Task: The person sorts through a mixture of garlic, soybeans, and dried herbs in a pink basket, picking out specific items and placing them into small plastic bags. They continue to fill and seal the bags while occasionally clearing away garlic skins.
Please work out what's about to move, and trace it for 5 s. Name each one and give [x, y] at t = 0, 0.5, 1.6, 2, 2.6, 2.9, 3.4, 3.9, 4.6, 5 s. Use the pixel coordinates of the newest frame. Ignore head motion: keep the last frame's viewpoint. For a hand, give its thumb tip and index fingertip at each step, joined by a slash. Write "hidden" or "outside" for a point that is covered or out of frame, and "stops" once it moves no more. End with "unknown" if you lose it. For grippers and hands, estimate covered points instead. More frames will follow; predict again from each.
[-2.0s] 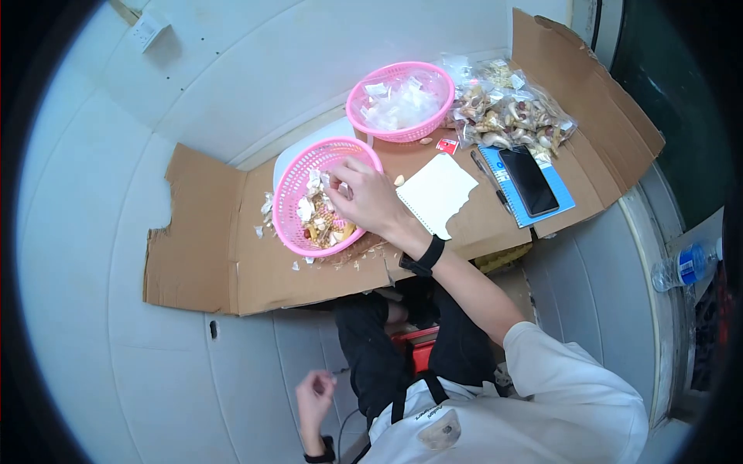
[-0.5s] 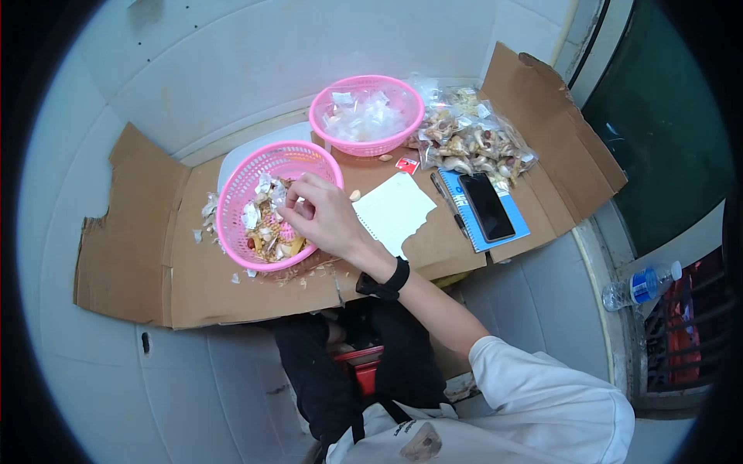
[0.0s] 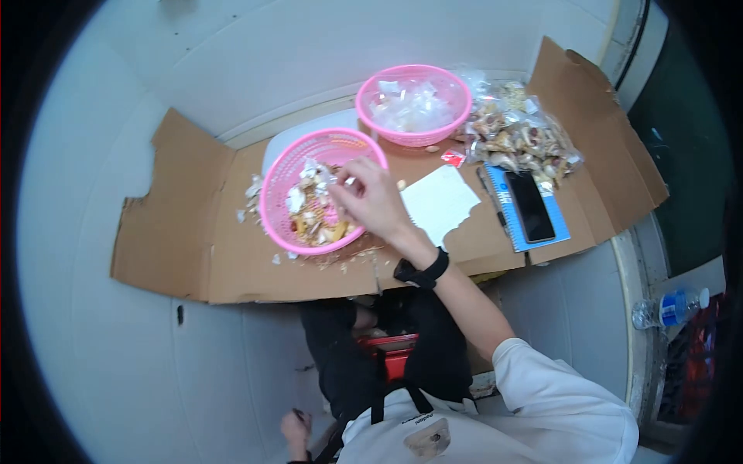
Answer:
small clear bag of garlic and herbs: [333, 189] [312, 186] [257, 193] [271, 187] [279, 180] [275, 182] [289, 199] [278, 195] stops
left hand: [310, 414]/[302, 417] [237, 225]/[236, 220] [267, 198]/[258, 182] [284, 192]/[275, 179] [295, 183]/[281, 167] [292, 181]/[287, 177] [310, 202]/[303, 181] [297, 198]/[292, 178] [299, 196]/[295, 179] [299, 201]/[300, 179]
right hand: [332, 186]/[342, 185] [324, 174]/[329, 174] [337, 179]/[338, 173] [347, 183]/[346, 176] [334, 182]/[328, 176] [313, 172]/[310, 160] [314, 178]/[312, 161] [308, 180]/[311, 178] [308, 170]/[312, 168] [309, 167]/[313, 164]

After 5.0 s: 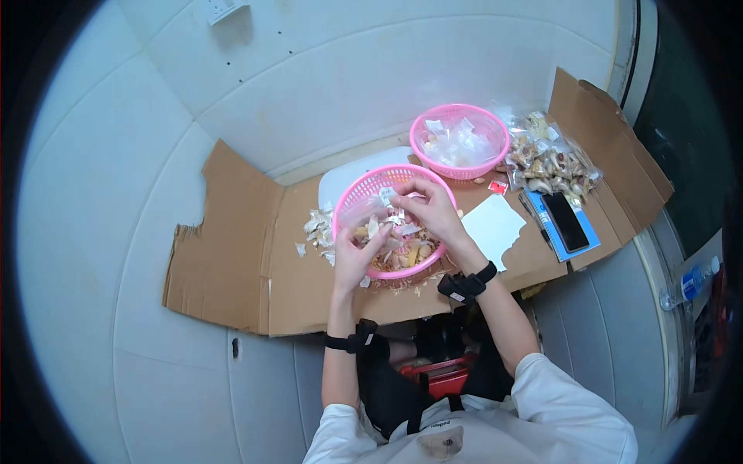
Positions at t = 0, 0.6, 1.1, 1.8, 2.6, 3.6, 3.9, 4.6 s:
small clear bag of garlic and herbs: [365, 223] [372, 239] [375, 234] [457, 314] [495, 370] [506, 368] [490, 349] [466, 352]
small white paper label: [388, 196] [417, 198] [492, 224] [512, 283] [512, 354] [516, 358] [498, 339] [475, 343]
left hand: [386, 229]/[384, 210] [396, 250]/[393, 230] [396, 241]/[384, 224] [479, 320]/[461, 292] [508, 383]/[496, 363] [515, 386]/[509, 364] [500, 365]/[490, 343] [478, 371]/[474, 341]
right hand: [393, 199]/[394, 196] [410, 204]/[411, 204] [495, 226]/[486, 232] [519, 286]/[511, 280] [521, 349]/[522, 347] [525, 355]/[521, 353] [509, 337]/[505, 332] [488, 344]/[487, 338]

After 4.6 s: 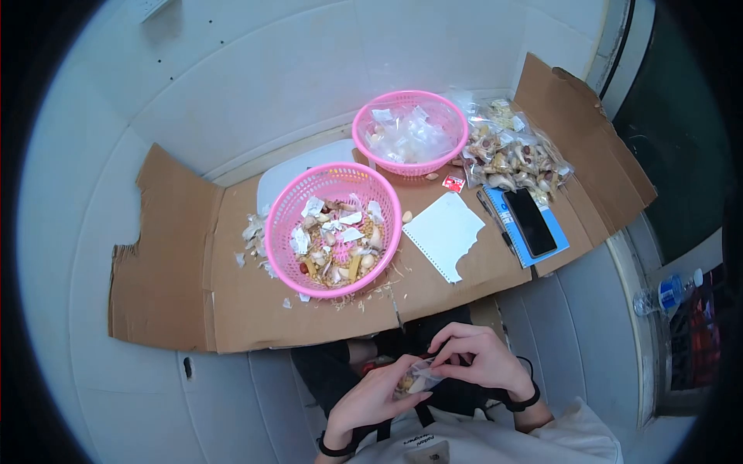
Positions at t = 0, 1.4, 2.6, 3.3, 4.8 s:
small clear bag of garlic and herbs: [416, 379] [393, 406] [498, 383] [485, 378] [479, 383]
small white paper label: [425, 370] [400, 398] hidden [492, 368] [483, 377]
left hand: [430, 398]/[425, 366] [410, 420]/[404, 390] [504, 370]/[500, 373] [487, 367]/[487, 369] [482, 367]/[477, 369]
right hand: [440, 371]/[438, 365] [407, 390]/[417, 372] [510, 370]/[509, 359] [498, 367]/[502, 365] [490, 372]/[492, 370]

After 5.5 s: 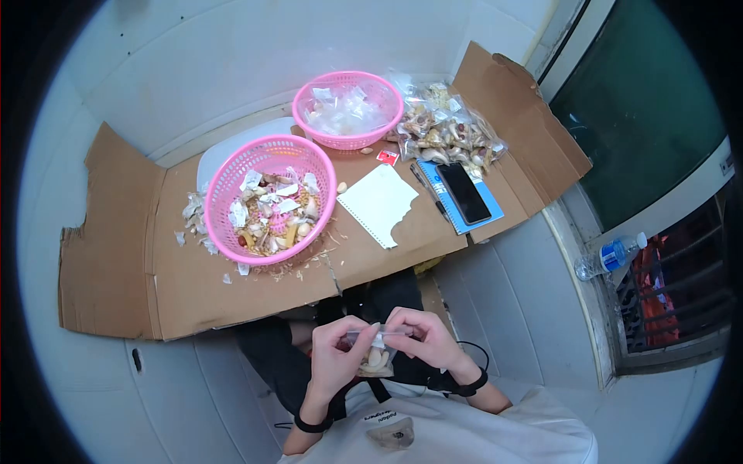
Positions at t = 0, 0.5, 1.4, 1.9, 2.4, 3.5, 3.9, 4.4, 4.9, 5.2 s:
small clear bag of garlic and herbs: [374, 354] [320, 371] [348, 325] [486, 98] [485, 151] stops
small white paper label: [378, 341] [308, 368] [334, 315] hidden hidden hidden hidden hidden hidden hidden
left hand: [376, 331]/[374, 333] [306, 353]/[304, 355] [281, 348]/[254, 303] [378, 435]/[389, 454] [458, 416]/[439, 452] outside [305, 368]/[296, 391] [237, 200]/[240, 203] [256, 327]/[254, 325] [294, 446]/[277, 427]
right hand: [387, 340]/[388, 339] [314, 364]/[319, 361] [342, 355]/[335, 339] [487, 107]/[484, 112] [506, 141]/[499, 153] [526, 175]/[506, 191] [435, 265]/[434, 261] [388, 315]/[394, 317] [307, 430]/[279, 397] [338, 412]/[323, 392]

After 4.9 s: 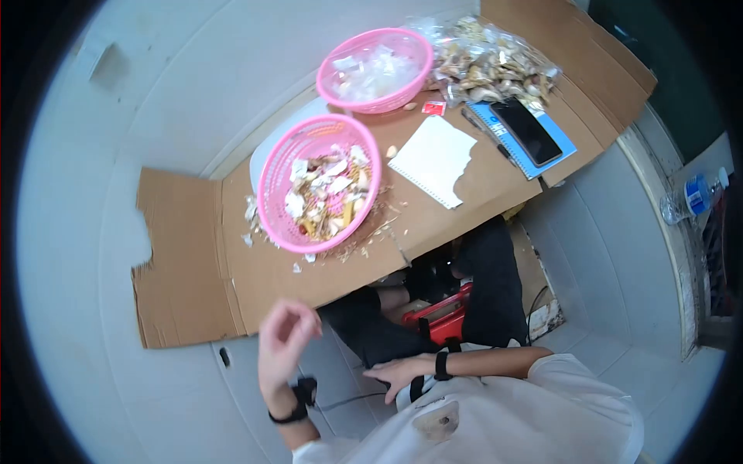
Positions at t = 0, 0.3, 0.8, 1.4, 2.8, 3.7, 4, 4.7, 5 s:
left hand: [312, 319]/[312, 316] [377, 418]/[363, 400] [410, 404]/[395, 396] [416, 405]/[403, 397] [349, 372]/[355, 340] [323, 392]/[333, 366] [225, 257]/[243, 238] [233, 170]/[246, 177] [237, 177]/[251, 183]
right hand: [389, 403]/[364, 372] [419, 384]/[405, 364] [449, 364]/[438, 346] [466, 341]/[461, 330] [536, 385]/[541, 378] [530, 382]/[535, 376] [558, 335]/[556, 339] [450, 129]/[447, 126] [360, 88]/[381, 90]

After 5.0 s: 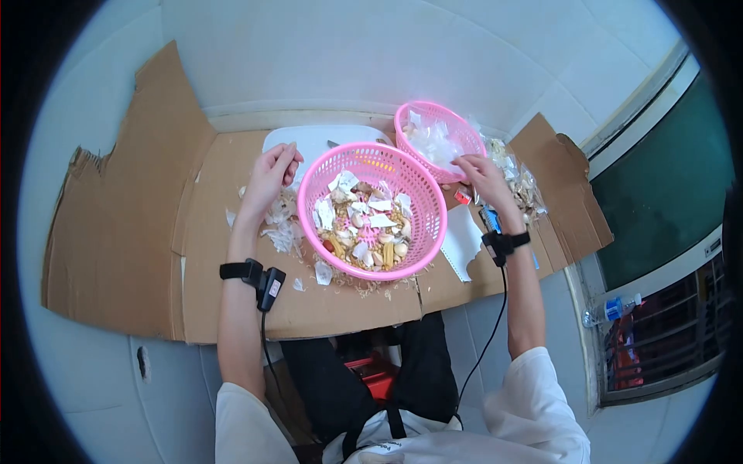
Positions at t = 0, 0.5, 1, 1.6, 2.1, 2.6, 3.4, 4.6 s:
empty clear zip bag: hidden [456, 148] [356, 161] [361, 208] [362, 195] [359, 205] [376, 203] [366, 195]
left hand: [292, 145]/[299, 163] [297, 140]/[302, 160] [320, 147]/[338, 149] [347, 193]/[353, 197] [376, 209]/[363, 161] [377, 236]/[374, 173] [373, 229]/[383, 185] [373, 211]/[370, 170]
right hand: [458, 159]/[457, 167] [456, 141]/[459, 159] [420, 142]/[377, 154] [388, 205]/[389, 175] [385, 196]/[373, 199] [377, 213]/[361, 207] [387, 214]/[382, 207] [381, 198]/[376, 200]

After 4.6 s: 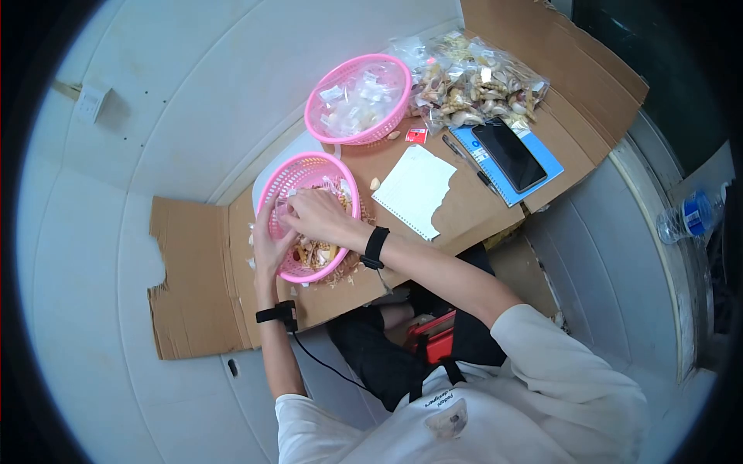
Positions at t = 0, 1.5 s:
empty clear zip bag: [282, 219] [251, 217]
left hand: [299, 223]/[280, 196] [248, 219]/[253, 196]
right hand: [286, 218]/[297, 214] [307, 208]/[301, 202]

